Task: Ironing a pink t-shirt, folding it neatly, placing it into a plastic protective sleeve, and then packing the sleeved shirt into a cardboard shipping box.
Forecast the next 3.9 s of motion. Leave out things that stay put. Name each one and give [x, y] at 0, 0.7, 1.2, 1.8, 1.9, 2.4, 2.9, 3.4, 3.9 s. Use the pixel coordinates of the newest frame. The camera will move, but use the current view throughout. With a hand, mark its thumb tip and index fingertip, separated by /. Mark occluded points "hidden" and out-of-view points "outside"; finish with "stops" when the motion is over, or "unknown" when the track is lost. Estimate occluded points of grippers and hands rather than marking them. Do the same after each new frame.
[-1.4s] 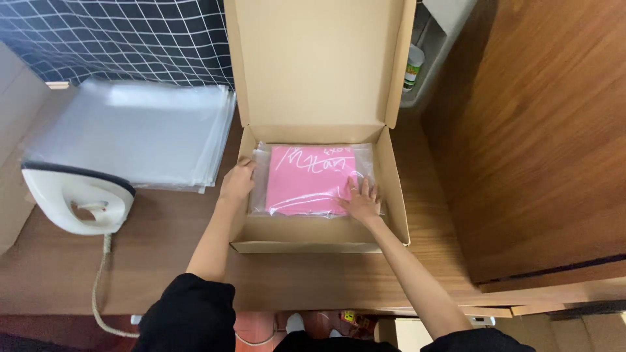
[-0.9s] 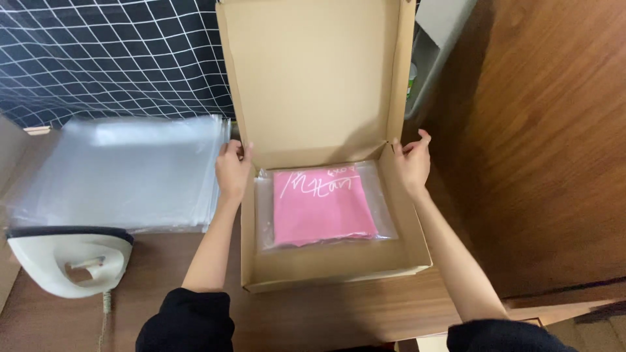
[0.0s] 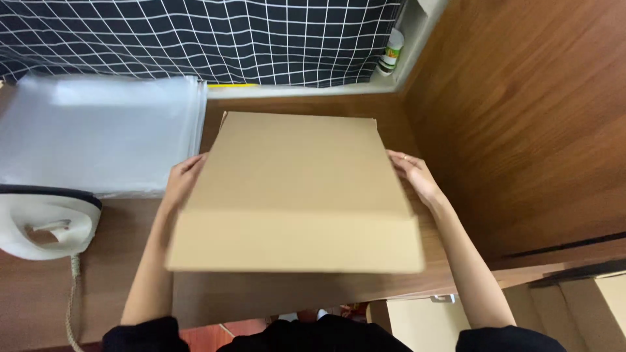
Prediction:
brown cardboard shipping box: [298, 186] [307, 190] [306, 179] [305, 174] [306, 174] [305, 172] [307, 170] [324, 259] outside
left hand: [209, 162]/[212, 156] [228, 221]/[215, 201] [246, 202]/[221, 203] [237, 196]/[212, 217] [237, 198]/[217, 216] [236, 201]/[212, 221] [237, 211]/[231, 220] [227, 324]/[222, 301] outside
right hand: [395, 160]/[386, 151] [397, 210]/[398, 184] [386, 194]/[389, 188] [384, 181]/[392, 190] [385, 180]/[390, 189] [384, 184]/[392, 194] [394, 195]/[390, 201] [418, 315]/[420, 311] outside

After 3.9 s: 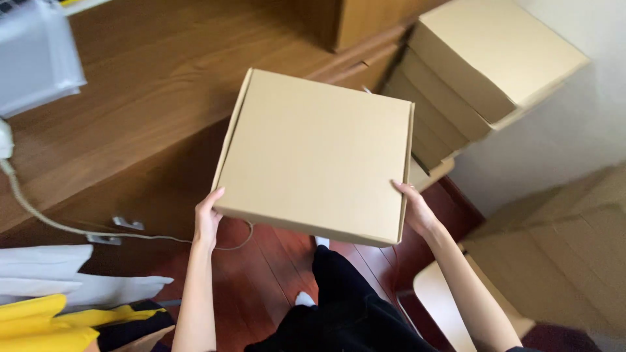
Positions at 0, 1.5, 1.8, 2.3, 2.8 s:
brown cardboard shipping box: [317, 154] [386, 146] [382, 150] stops
left hand: [223, 187]/[223, 184] [295, 132]/[298, 129] [295, 133]/[297, 129] [290, 151]/[291, 147] [291, 159]/[291, 153]
right hand: [392, 180]/[392, 178] [404, 170]/[411, 181] [399, 175]/[401, 182] [402, 188]/[408, 186] [401, 197]/[402, 182]

